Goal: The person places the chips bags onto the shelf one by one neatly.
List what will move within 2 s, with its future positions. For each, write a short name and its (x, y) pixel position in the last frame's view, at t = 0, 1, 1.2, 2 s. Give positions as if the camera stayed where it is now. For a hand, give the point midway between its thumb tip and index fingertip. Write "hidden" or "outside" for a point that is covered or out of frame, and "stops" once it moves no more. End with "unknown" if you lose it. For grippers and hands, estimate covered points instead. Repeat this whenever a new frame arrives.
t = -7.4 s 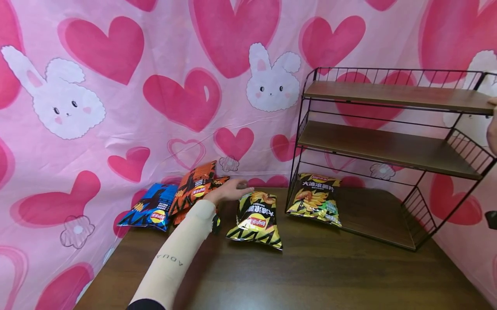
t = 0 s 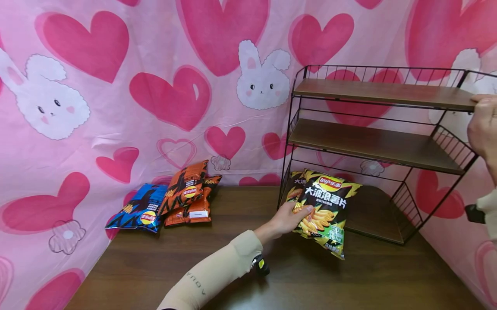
yellow and black chips bag: (322, 211) (350, 205) (357, 205) (367, 210)
left hand: (314, 212) (337, 203) (345, 202) (358, 207)

